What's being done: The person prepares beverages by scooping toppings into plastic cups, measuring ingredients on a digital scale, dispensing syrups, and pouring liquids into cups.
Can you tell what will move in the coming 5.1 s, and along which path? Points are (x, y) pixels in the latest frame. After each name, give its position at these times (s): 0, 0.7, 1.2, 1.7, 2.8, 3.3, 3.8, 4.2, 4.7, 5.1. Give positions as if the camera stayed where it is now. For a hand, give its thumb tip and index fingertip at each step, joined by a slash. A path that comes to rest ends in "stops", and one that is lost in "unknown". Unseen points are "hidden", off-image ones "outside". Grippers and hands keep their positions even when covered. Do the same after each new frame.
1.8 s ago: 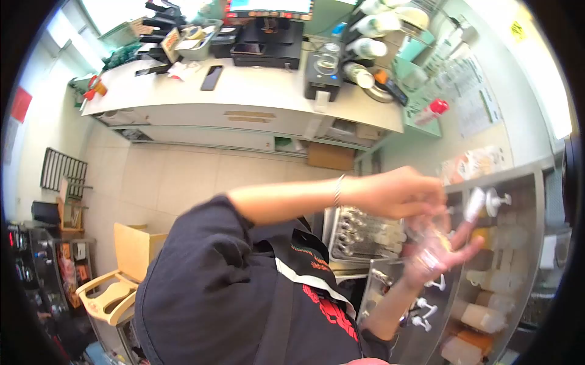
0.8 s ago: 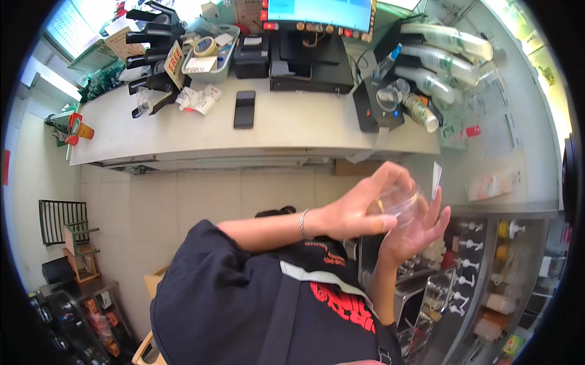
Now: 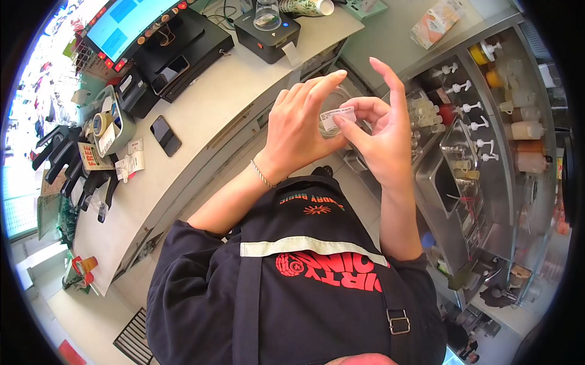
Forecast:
small clear tub with hinged lid: (333, 123) (333, 130) (386, 167) (413, 302) outside outside outside outside stops
white label sticker: (338, 118) (330, 123) (385, 167) (412, 302) outside outside outside outside stops
left hand: (345, 128)/(340, 73) (329, 132)/(336, 87) (378, 175)/(396, 144) (396, 302)/(432, 293) outside outside outside outside outside outside
right hand: (340, 117)/(370, 64) (324, 123)/(364, 85) (385, 162)/(428, 153) (395, 298)/(422, 291) outside outside outside outside outside outside

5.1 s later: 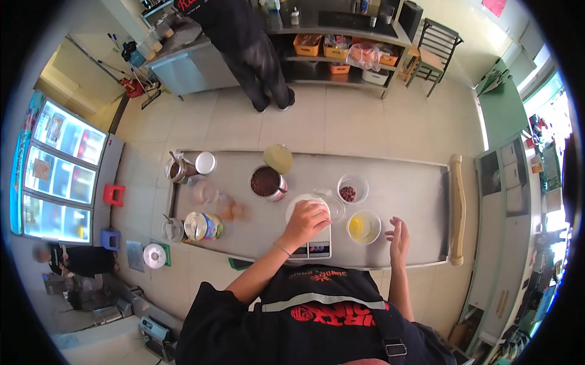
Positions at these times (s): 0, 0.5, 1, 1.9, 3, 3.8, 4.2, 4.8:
small clear tub with hinged lid: (327, 212) (307, 223) (305, 223) (294, 218) stops
white label sticker: (322, 192) (303, 199) (300, 201) stops
metal spoon: (281, 189) (281, 189) (281, 189) (281, 189) (269, 185) (272, 186) (281, 191) (287, 186)
left hand: (328, 224)/(328, 220) (309, 239)/(308, 229) (301, 231)/(299, 217) (287, 226)/(291, 212) (311, 228)/(287, 197) (315, 226)/(283, 196) stops
right hand: (400, 222)/(395, 217) (402, 187)/(397, 179) (399, 190)/(395, 181) (323, 264)/(321, 250) (272, 187)/(275, 181) (283, 188)/(281, 181) (292, 187)/(289, 188) (305, 183)/(298, 184)

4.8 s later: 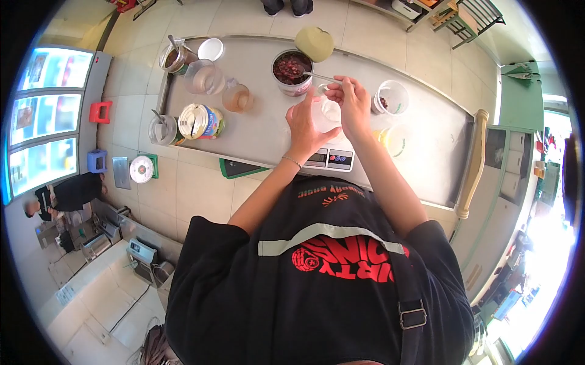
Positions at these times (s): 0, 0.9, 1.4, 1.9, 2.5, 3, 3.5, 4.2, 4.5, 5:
metal spoon: (321, 78) (335, 85) (353, 101) (365, 114) (366, 121) (360, 106) (309, 82) (317, 80) (320, 79) (323, 76)
left hand: (339, 130)/(313, 88) (280, 129)/(254, 111) (343, 128)/(310, 92) (341, 124)/(304, 90) (332, 134)/(312, 97) (272, 135)/(269, 127) (271, 132)/(265, 125) (254, 138)/(247, 128) (276, 131)/(269, 120) (277, 133)/(270, 121)
right hand: (346, 77)/(335, 78) (366, 93)/(353, 90) (387, 116)/(374, 110) (398, 132)/(386, 124) (395, 139)/(386, 132) (401, 127)/(387, 119) (325, 82)/(319, 82) (295, 93)/(297, 86) (347, 83)/(335, 83) (356, 83)/(343, 81)

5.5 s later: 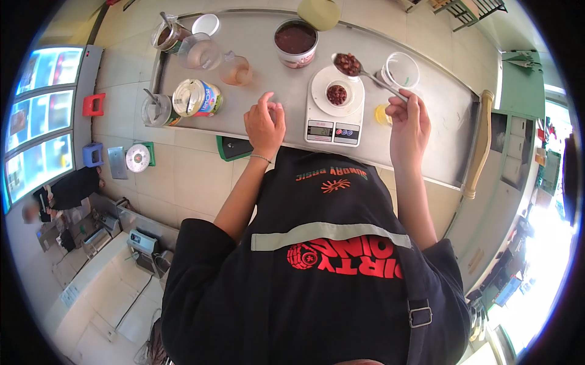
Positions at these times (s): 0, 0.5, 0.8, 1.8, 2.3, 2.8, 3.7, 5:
metal spoon: (373, 79) (365, 101) (372, 104) (318, 47) (323, 43) (337, 48) (371, 101) (306, 52)
left hand: (279, 105)/(272, 93) (279, 105)/(271, 93) (279, 106)/(274, 96) (278, 104)/(275, 109) (280, 104)/(277, 110) (280, 104)/(277, 110) (282, 106)/(279, 106) (350, 104)/(339, 66)
right hand: (414, 98)/(399, 90) (388, 120)/(383, 112) (403, 119)/(392, 113) (341, 48)/(332, 47) (356, 45)/(341, 46) (377, 56)/(362, 54) (397, 116)/(388, 112) (385, 122)/(414, 78)

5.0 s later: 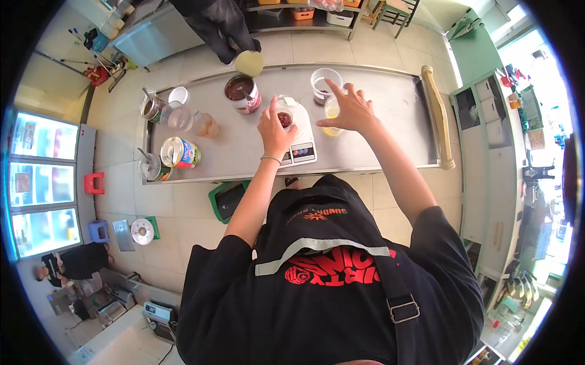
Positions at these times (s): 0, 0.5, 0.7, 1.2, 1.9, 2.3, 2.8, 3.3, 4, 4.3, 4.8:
small clear tub with hinged lid: (283, 119) (266, 206) (245, 247) (163, 285) (132, 250) (278, 250) (435, 217) (428, 220) (267, 253) (281, 267) (423, 255)
white label sticker: (282, 100) (269, 184) (239, 232) (151, 276) (130, 242) (288, 255) (448, 214) (439, 212) hidden hidden hidden
plastic cup with yellow topping: (334, 117) (340, 123) (340, 120) (209, 210) (174, 262) (339, 300) (453, 252) (473, 214) (419, 243) (417, 243) (475, 240)
plastic cup with red beans: (325, 85) (321, 91) (335, 88) (216, 159) (178, 235) (353, 295) (470, 238) (483, 196) (450, 216) (431, 227) (488, 230)
left hand: (295, 125)/(273, 97) (278, 205)/(246, 193) (254, 246)/(220, 243) (166, 283)/(146, 281) (139, 258)/(117, 237) (272, 269)/(277, 242) (430, 231)/(452, 202) (429, 231)/(435, 203) (286, 263)/(262, 248) (291, 269)/(269, 255) (425, 258)/(433, 243)
right hand: (321, 124)/(330, 80) (331, 120)/(337, 96) (341, 110)/(344, 86) (213, 203)/(219, 171) (174, 272)/(182, 254) (336, 310)/(360, 304) (466, 256)/(474, 250) (483, 213)/(488, 202) (440, 241)/(446, 228) (439, 244)/(439, 233) (457, 244)/(463, 232)

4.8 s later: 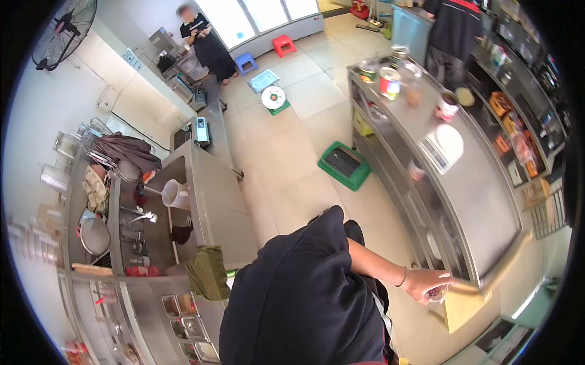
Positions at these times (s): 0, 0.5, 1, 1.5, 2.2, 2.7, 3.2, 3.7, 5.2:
left hand: (432, 299)/(456, 285) outside unknown
right hand: (438, 343)/(444, 346) outside unknown

